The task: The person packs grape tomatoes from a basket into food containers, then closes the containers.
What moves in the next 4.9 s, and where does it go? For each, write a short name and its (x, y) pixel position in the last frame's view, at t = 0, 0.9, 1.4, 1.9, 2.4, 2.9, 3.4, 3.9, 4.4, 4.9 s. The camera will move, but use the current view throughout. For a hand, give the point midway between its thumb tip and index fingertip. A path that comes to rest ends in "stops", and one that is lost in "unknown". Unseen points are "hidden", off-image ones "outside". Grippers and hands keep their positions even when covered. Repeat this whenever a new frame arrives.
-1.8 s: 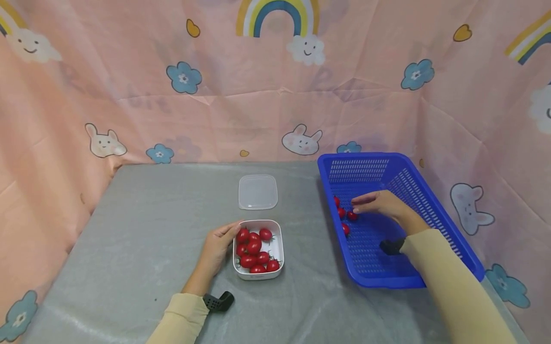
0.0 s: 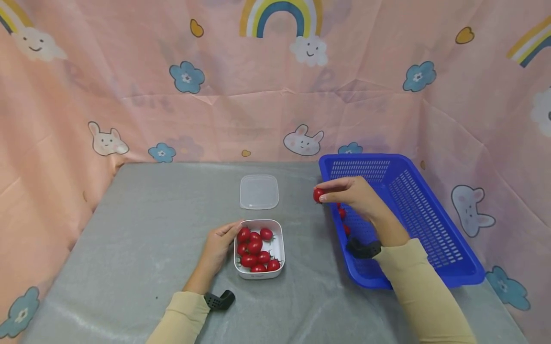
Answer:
red grape tomato: (319, 195) (278, 208) (270, 217) (264, 230) (264, 236) (265, 246) stops
right hand: (326, 192) (285, 206) (276, 213) (270, 229) (270, 234) (271, 236) (276, 221) (309, 192) (343, 176) (348, 178)

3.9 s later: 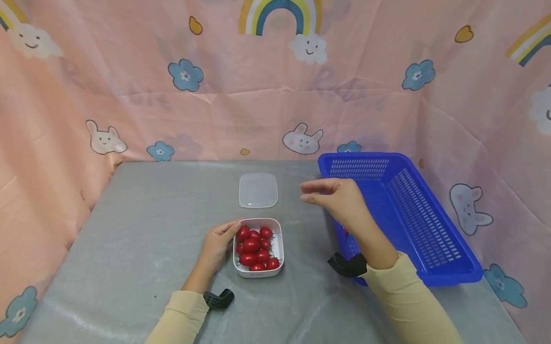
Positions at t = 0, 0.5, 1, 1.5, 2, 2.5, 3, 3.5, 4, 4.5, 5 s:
red grape tomato: (337, 202) (337, 202) (337, 202) (337, 202) (337, 202) (338, 202) (339, 201) (340, 191) (333, 176) (299, 187) (280, 195)
right hand: (309, 191) (342, 175) (347, 177) (349, 181) (348, 190) (342, 196) (341, 198) (345, 184) (343, 169) (308, 180) (290, 187)

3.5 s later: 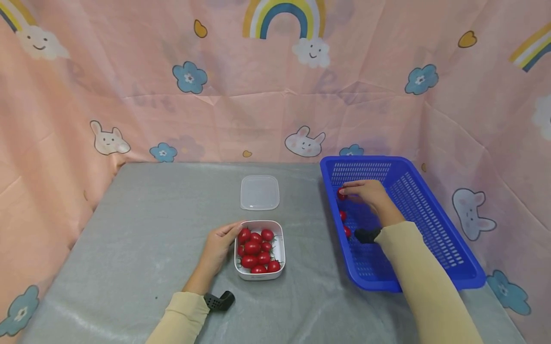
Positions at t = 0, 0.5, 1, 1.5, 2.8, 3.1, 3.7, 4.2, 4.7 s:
red grape tomato: (342, 194) (336, 179) (301, 190) (283, 197) (260, 229) (260, 232) (259, 234) stops
right hand: (347, 187) (345, 172) (310, 183) (292, 190) (269, 223) (268, 226) (266, 229) stops

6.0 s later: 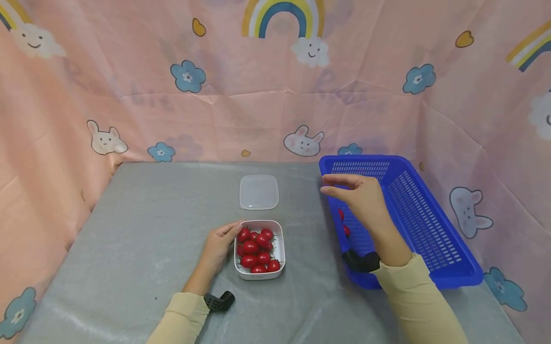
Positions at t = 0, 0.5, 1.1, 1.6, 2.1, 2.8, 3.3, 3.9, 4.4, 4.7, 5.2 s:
red grape tomato: (341, 214) (341, 214) (341, 214) (341, 214) (342, 213) (344, 196) (337, 186) (309, 199) (286, 211) (277, 217) (268, 240)
right hand: (329, 183) (346, 186) (349, 196) (348, 205) (344, 209) (349, 192) (345, 180) (316, 192) (294, 205) (286, 211) (272, 235)

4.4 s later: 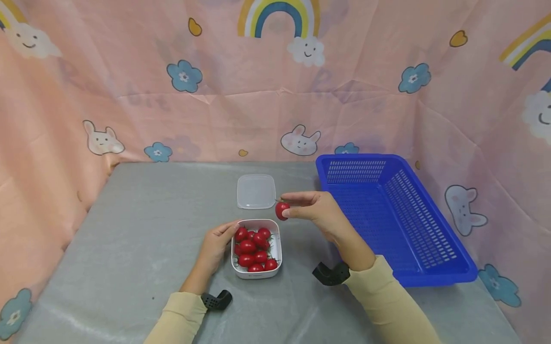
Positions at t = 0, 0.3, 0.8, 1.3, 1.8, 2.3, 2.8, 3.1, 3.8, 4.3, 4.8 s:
red grape tomato: (282, 210) (273, 216) (265, 239) (260, 252) (260, 253) (264, 263) stops
right hand: (291, 204) (282, 210) (269, 234) (265, 247) (264, 249) (273, 239) (299, 217) (318, 204) (351, 200) (352, 203) (346, 213)

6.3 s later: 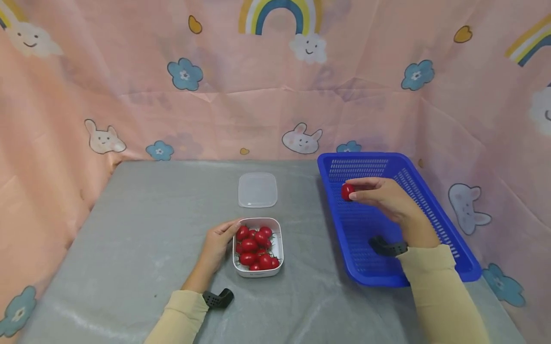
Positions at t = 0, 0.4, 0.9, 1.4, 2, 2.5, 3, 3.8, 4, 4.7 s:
red grape tomato: (348, 192) (316, 202) (289, 217) (276, 227) (271, 238) (271, 240) (274, 246) stops
left hand: (250, 222) (250, 221) (250, 221) (250, 222) (250, 221) (250, 221) (250, 221) (250, 220) (246, 208) (242, 175)
right hand: (353, 190) (325, 197) (297, 214) (283, 226) (276, 237) (275, 241) (277, 231) (283, 185) (285, 175) (289, 179)

